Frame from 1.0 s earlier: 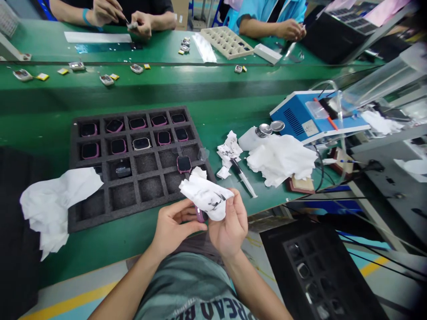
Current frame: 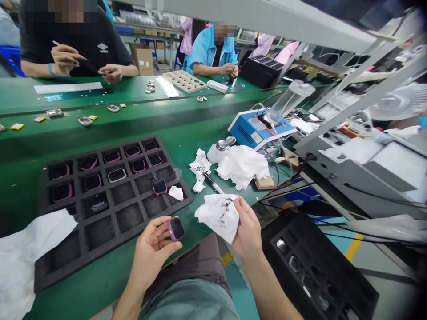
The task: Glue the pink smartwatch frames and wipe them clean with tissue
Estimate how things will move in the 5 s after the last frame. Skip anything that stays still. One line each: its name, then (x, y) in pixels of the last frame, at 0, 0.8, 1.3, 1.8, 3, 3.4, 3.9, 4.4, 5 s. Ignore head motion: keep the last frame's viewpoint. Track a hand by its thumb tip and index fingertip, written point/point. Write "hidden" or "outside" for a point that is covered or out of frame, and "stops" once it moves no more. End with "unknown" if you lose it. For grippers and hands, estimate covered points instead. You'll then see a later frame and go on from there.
pink smartwatch frame: (175, 228) (170, 221) (169, 224) (168, 227) (165, 228) (169, 232) hidden hidden hidden
flat white tissue with black stains: (219, 215) (207, 212) stops
clean white tissue sheet: hidden (241, 157) (263, 141) (274, 139) (288, 158) (287, 166) (158, 242) (161, 246) (141, 241)
left hand: (182, 242)/(170, 221) (179, 228)/(164, 210) unknown
right hand: (232, 198)/(229, 201) (247, 169)/(243, 160) (287, 115)/(282, 123) (285, 118)/(282, 124) (272, 153)/(271, 146) (264, 147)/(267, 152) (159, 283)/(162, 266) (171, 243)/(172, 241) (140, 257)/(146, 257)

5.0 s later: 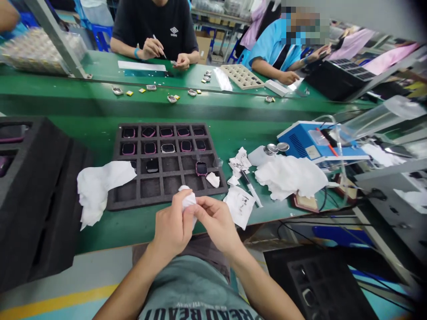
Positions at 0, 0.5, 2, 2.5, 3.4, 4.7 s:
clean white tissue sheet: (187, 198) (182, 215) (186, 205) (187, 206) (194, 215) (199, 229)
left hand: (188, 206)/(191, 193) (174, 203)/(181, 203) (188, 206)/(192, 202) (186, 203)/(189, 215) (188, 212)/(196, 210) (197, 213)/(189, 224)
right hand: (189, 208)/(189, 212) (180, 204)/(189, 220) (189, 213)/(182, 216) (189, 215)/(182, 216) (195, 211)/(188, 219) (196, 226)/(198, 237)

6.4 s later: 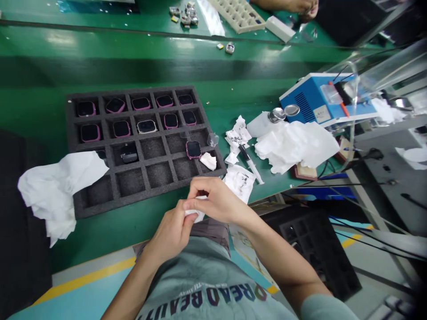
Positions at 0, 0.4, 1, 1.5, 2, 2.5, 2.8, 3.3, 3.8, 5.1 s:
clean white tissue sheet: (195, 212) (195, 212) (185, 209) (184, 201) (184, 204) (184, 203) (190, 211) (191, 227) (167, 205) (149, 185)
small folded white wipe: (208, 161) (208, 161) (208, 161) (208, 161) (208, 161) (208, 161) (208, 161) (208, 161) (208, 161) (231, 156)
left hand: (193, 214)/(195, 214) (188, 207)/(192, 207) (180, 203)/(185, 204) (187, 205)/(184, 198) (173, 196)/(185, 200) (179, 200)/(185, 190) (181, 199)/(180, 224) (193, 204)/(198, 197) (156, 207)/(175, 199) (153, 221)/(154, 208)
right hand: (188, 206)/(199, 209) (183, 204)/(192, 208) (185, 196)/(185, 202) (194, 209)/(182, 198) (191, 210)/(182, 199) (191, 208)/(180, 199) (192, 218)/(180, 208) (195, 235)/(190, 238) (178, 207)/(174, 210) (230, 154)/(231, 158)

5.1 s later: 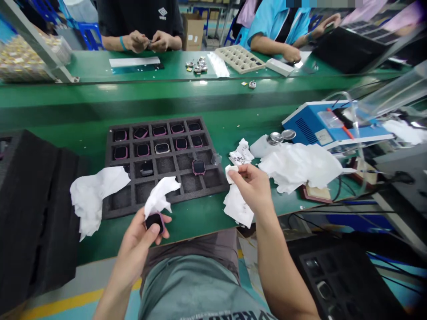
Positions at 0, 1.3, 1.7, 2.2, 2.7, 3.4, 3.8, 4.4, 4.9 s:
pink smartwatch frame: (154, 223) (190, 201) (191, 205) (192, 218) (197, 218) (194, 213) stops
clean white tissue sheet: (160, 194) (154, 176) stops
small folded white wipe: (231, 172) (195, 200) (192, 214) (189, 210) (195, 204) (277, 135) (216, 209) (197, 209) (204, 218)
left hand: (161, 221)/(163, 212) (200, 214)/(190, 189) (199, 225)/(193, 197) (200, 227)/(194, 200) (203, 234)/(201, 204) (202, 224)/(195, 203) (204, 223)/(195, 204) (203, 222)/(196, 208) (203, 221)/(194, 208)
right hand: (230, 171)/(232, 174) (195, 199)/(193, 201) (191, 209)/(190, 211) (194, 212)/(192, 216) (199, 208)/(197, 212) (277, 135)/(278, 136) (219, 201)/(220, 204) (198, 210)/(197, 213) (200, 210)/(200, 215)

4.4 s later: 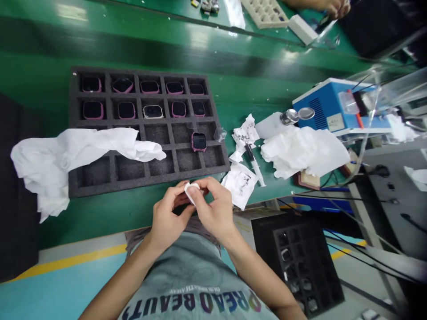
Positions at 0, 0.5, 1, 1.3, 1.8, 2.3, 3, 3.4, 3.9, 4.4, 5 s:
pink smartwatch frame: (187, 193) (189, 193) (191, 195) (192, 195) (194, 197) (194, 194) (194, 200) (192, 198) (193, 200) (191, 194) (192, 196)
small folded white wipe: (191, 191) (199, 202) (206, 195) (202, 199) (205, 203) (198, 199) (201, 191) (201, 183) (191, 185) (209, 203) (206, 203)
left hand: (196, 205)/(189, 190) (196, 204)/(187, 190) (202, 206)/(188, 189) (202, 205)/(190, 187) (201, 207)/(192, 188) (201, 209)/(197, 190) (203, 215)/(197, 189) (199, 214)/(191, 189) (201, 214)/(191, 189) (196, 207)/(187, 183) (199, 208)/(187, 188)
right hand: (193, 193)/(192, 196) (195, 193)/(194, 198) (208, 190)/(207, 193) (202, 198)/(201, 200) (204, 199)/(201, 203) (201, 198)/(196, 202) (204, 190)/(198, 194) (205, 180)/(200, 184) (195, 181)/(188, 184) (211, 201)/(207, 203) (207, 195)/(206, 197)

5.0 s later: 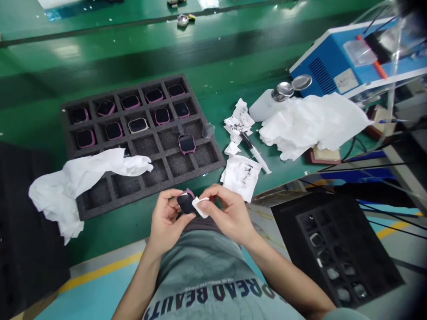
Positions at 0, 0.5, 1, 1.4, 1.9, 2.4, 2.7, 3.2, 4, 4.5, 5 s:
pink smartwatch frame: (186, 202) (186, 203) (182, 202) (186, 202) (192, 203) (192, 210) (179, 212) (191, 198) (189, 201) (189, 199) (180, 197)
small folded white wipe: (200, 206) (194, 194) (192, 199) (198, 201) (202, 198) (193, 187) (205, 192) (194, 211) (212, 191) (194, 206) (183, 209)
left hand: (195, 212)/(180, 195) (196, 211)/(177, 198) (194, 211)/(177, 196) (196, 212)/(182, 196) (199, 213)/(187, 196) (201, 228)/(188, 200) (187, 229)/(177, 197) (202, 210)/(183, 194) (200, 211)/(182, 196) (199, 213)/(186, 196) (195, 209)/(181, 190)
right hand: (200, 198)/(199, 200) (194, 192)/(195, 196) (193, 195)/(195, 200) (196, 194)/(197, 199) (198, 193)/(200, 197) (197, 186)/(198, 190) (203, 187)/(205, 191) (198, 208)/(194, 211) (210, 187)/(208, 192) (191, 203)/(189, 208) (185, 204)/(186, 207)

